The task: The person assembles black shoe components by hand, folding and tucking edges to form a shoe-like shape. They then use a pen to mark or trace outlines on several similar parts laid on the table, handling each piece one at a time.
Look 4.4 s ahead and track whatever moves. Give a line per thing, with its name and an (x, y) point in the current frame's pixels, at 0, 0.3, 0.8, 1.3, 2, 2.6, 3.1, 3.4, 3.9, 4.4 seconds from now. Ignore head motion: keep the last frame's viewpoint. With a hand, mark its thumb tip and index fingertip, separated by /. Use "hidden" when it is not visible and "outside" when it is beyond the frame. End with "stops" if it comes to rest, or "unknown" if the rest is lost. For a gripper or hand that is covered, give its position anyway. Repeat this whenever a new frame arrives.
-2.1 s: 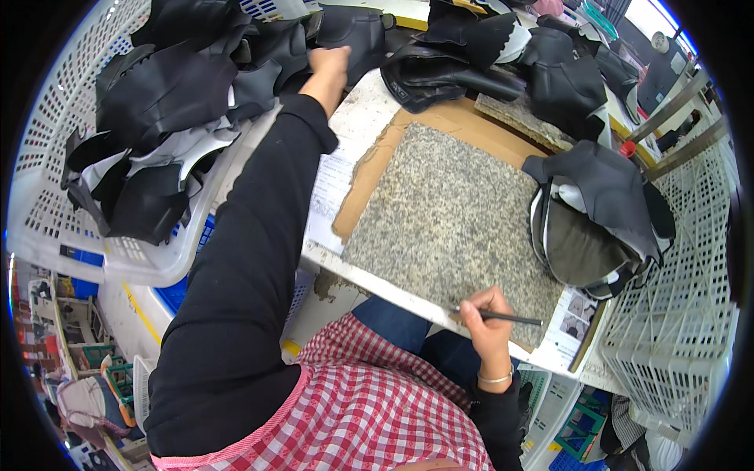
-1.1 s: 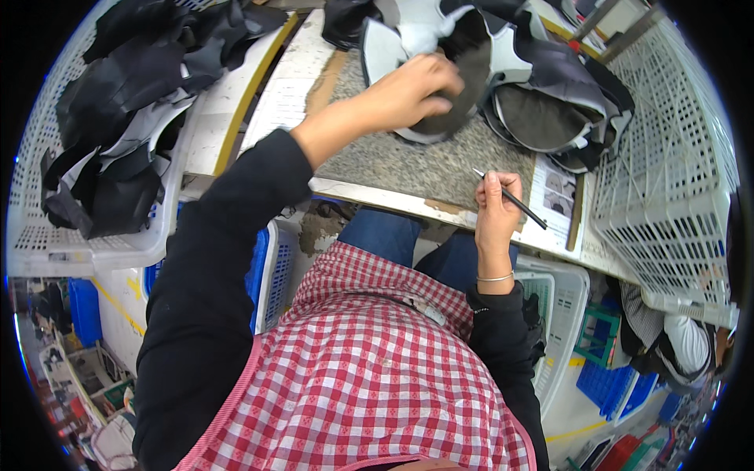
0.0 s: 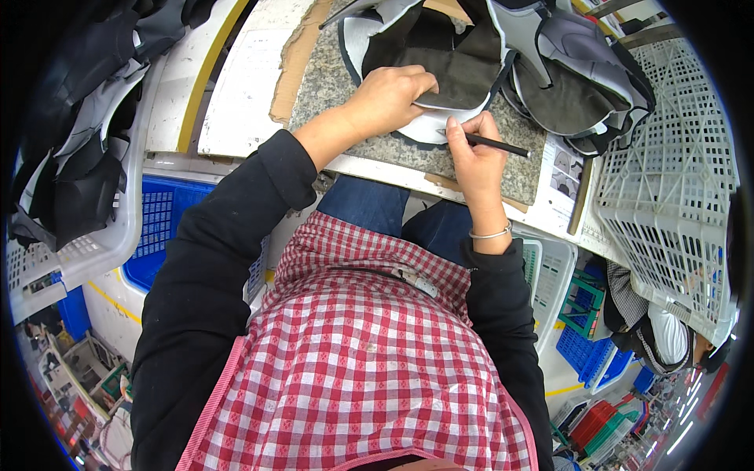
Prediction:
black marking pen: (485, 142) (485, 143) (498, 154) (496, 159) (492, 177) (539, 173) (534, 169) (520, 167) (497, 165) (522, 170)
black boot upper with lining: (430, 61) (432, 62) (447, 53) (629, 13) (609, 70) stops
black boot upper with lining: hidden hidden outside outside outside (487, 127) (441, 118) (438, 80) (436, 81) (452, 80)
left hand: (426, 102)/(428, 90) (425, 102)/(428, 91) (447, 2)/outside unknown
right hand: (449, 119)/(462, 136) (442, 123)/(456, 137) (466, 131)/(476, 149) (457, 140)/(469, 153) (448, 152)/(463, 165) (508, 184)/(535, 105) (540, 146)/(523, 127) (487, 139)/(472, 137) (462, 143)/(474, 155) (492, 141)/(495, 156)

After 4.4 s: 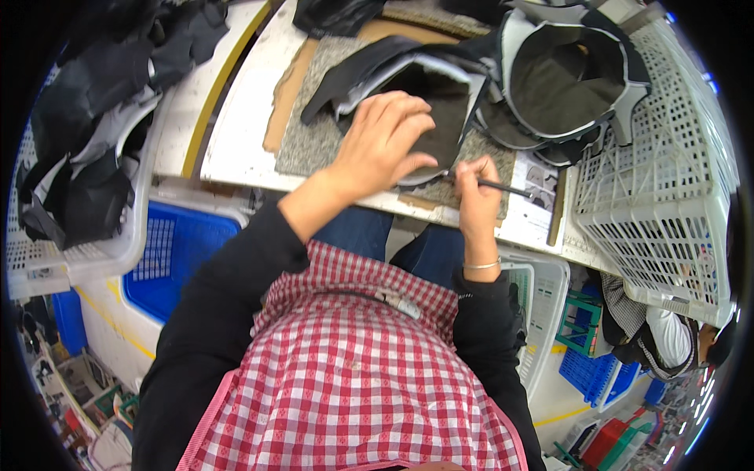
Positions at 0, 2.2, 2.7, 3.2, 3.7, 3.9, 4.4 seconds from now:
black marking pen: (490, 185) (435, 133) (452, 171) (446, 173) (470, 172) (461, 175) (464, 175)
black boot upper with lining: (401, 104) (469, 53) stops
black boot upper with lining: hidden (378, 104) (382, 101) (387, 103) (380, 107) (363, 98) (515, 37)
left hand: (429, 157)/(432, 118) (406, 115)/(418, 96) (397, 124)/(386, 115) (397, 122)/(387, 112) (392, 83)/(388, 54) (337, 34)/(332, 14) (497, 17)/outside
right hand: (459, 161)/(464, 175) (421, 116)/(442, 113) (425, 154)/(424, 160) (411, 159)/(426, 169) (437, 152)/(446, 166) stops

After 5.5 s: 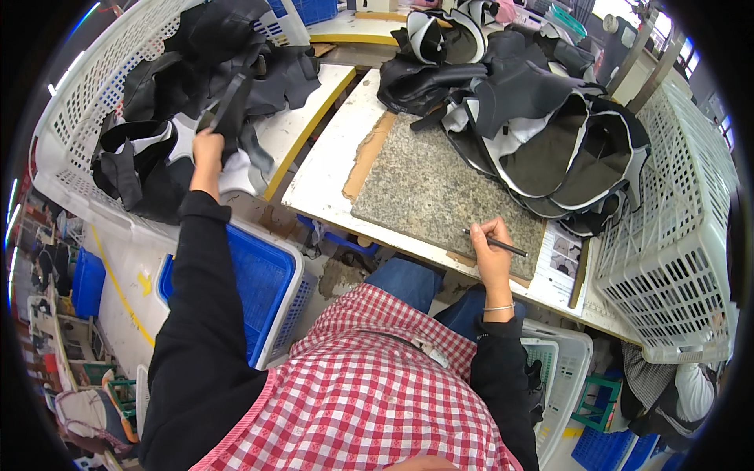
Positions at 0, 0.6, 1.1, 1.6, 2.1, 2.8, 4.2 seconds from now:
black marking pen: (496, 243) (522, 243) (515, 243) (486, 243) (487, 240) (486, 251) (510, 247)
black boot upper with lining: (230, 127) (432, 185) (425, 183) (422, 181) (421, 181) (408, 111) (563, 106)
left hand: (219, 135)/(219, 125) (370, 204)/(406, 200) (436, 240)/(454, 209) (450, 210)/(452, 196) (449, 211)/(451, 196) (354, 22)/(342, 5) (271, 78)/(295, 66)
right hand: (472, 225)/(480, 235) (521, 221)/(517, 232) (502, 223)/(502, 229) (456, 229)/(468, 238) (458, 229)/(469, 239) (458, 236)/(468, 244) (487, 232)/(495, 243)

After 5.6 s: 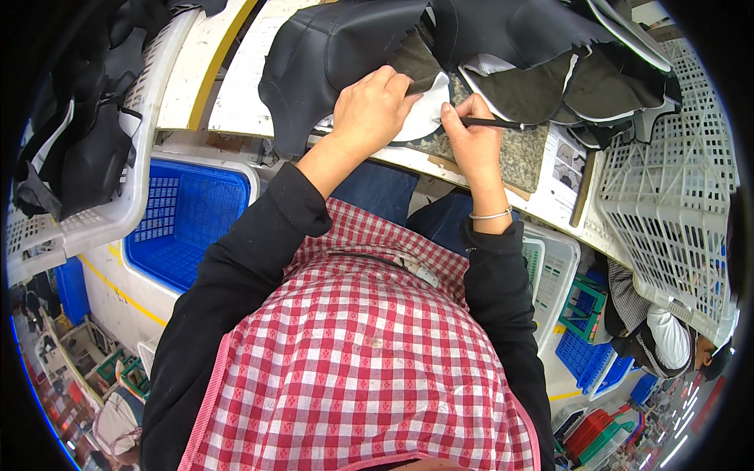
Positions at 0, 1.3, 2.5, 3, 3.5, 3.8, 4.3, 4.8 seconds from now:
black marking pen: (481, 122) (504, 140) (514, 144) (509, 144) (488, 134) (477, 130) (496, 135) (488, 144)
black boot upper with lining: (353, 68) (602, 14) (601, 22) stops
black boot upper with lining: hidden hidden (414, 32) (391, 44) (394, 54) (395, 54) (391, 48) outside
left hand: (415, 97)/(405, 85) outside (308, 0)/outside (428, 117)/(428, 75) (426, 78)/(422, 70) (427, 79)/(421, 71) (447, 84)/(424, 68) outside
right hand: (442, 108)/(456, 120) (465, 119)/(478, 132) (478, 122)/(486, 130) (472, 123)/(485, 136) (444, 114)/(459, 127) (436, 111)/(454, 126) (457, 113)/(469, 130) (447, 126)/(460, 140)

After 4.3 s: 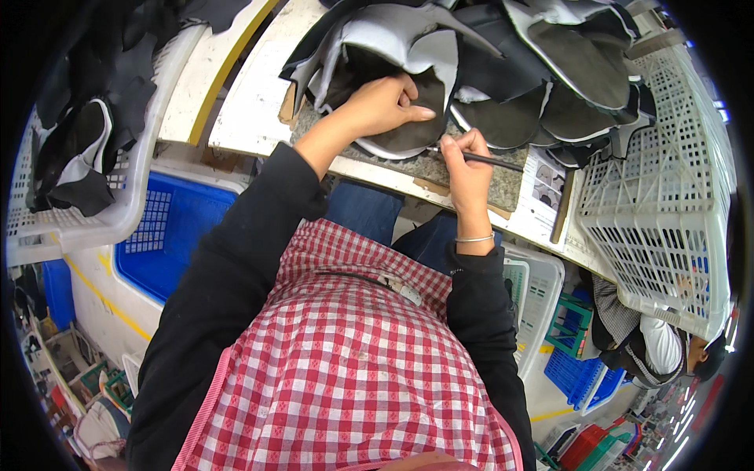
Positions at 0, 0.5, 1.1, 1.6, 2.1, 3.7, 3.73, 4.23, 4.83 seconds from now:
black marking pen: (477, 158) (470, 166) (486, 174) (518, 169) (539, 167) (500, 272) (500, 272) (509, 278) (473, 169)
black boot upper with lining: (383, 77) (468, 25) (667, 134) (588, 253) (588, 253) (656, 74) (647, 56) (646, 49) (646, 49)
black boot upper with lining: (77, 159) (77, 159) (77, 159) (72, 154) (57, 127) (535, 97) (535, 97) (378, 31) (343, 71)
left hand: (432, 111)/(412, 96) outside (617, 111)/(623, 102) (106, 151)/(100, 147) unknown
right hand: (441, 138)/(452, 154) (432, 150)/(444, 163) (444, 157)/(450, 156) (487, 163)/(502, 171) (509, 174)/(523, 179) (459, 285)/(475, 280) (460, 283)/(477, 280) (479, 270)/(483, 274) (427, 154)/(438, 156)

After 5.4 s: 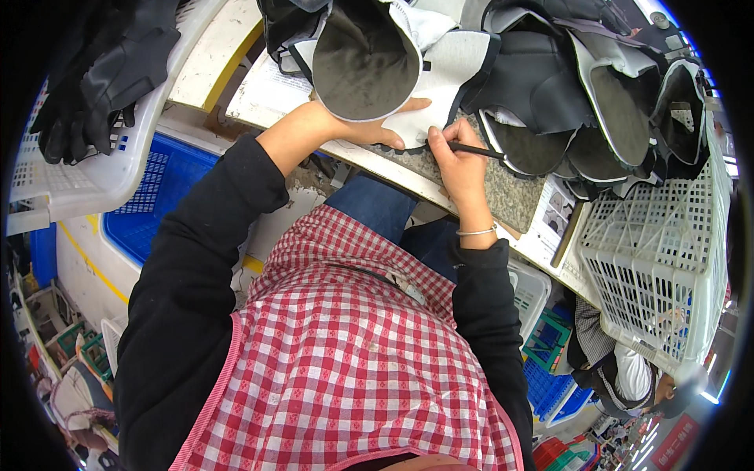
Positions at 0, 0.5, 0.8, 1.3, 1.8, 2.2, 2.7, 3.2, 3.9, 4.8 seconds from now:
black marking pen: (465, 148) (510, 156) (489, 89) (487, 242) (659, 70) (470, 109) (484, 108) (511, 168) (464, 157) (493, 174)
black boot upper with lining: (395, 71) (390, 58) (387, 61) (366, 156) (586, 1) outside stops
black boot upper with lining: (289, 26) (289, 26) (289, 26) (307, 13) outside (319, 50) (401, 45) (403, 73) (395, 67) (391, 64)
left hand: (396, 143)/(429, 101) (381, 160)/(406, 119) (267, 87)/(283, 72) outside outside (225, 16)/(237, 9) outside (416, 139)/(421, 114) (423, 116)/(421, 99) (344, 12)/outside
right hand: (429, 128)/(443, 144) (499, 112)/(499, 95) (448, 58)/(466, 54) (458, 190)/(477, 185) unknown

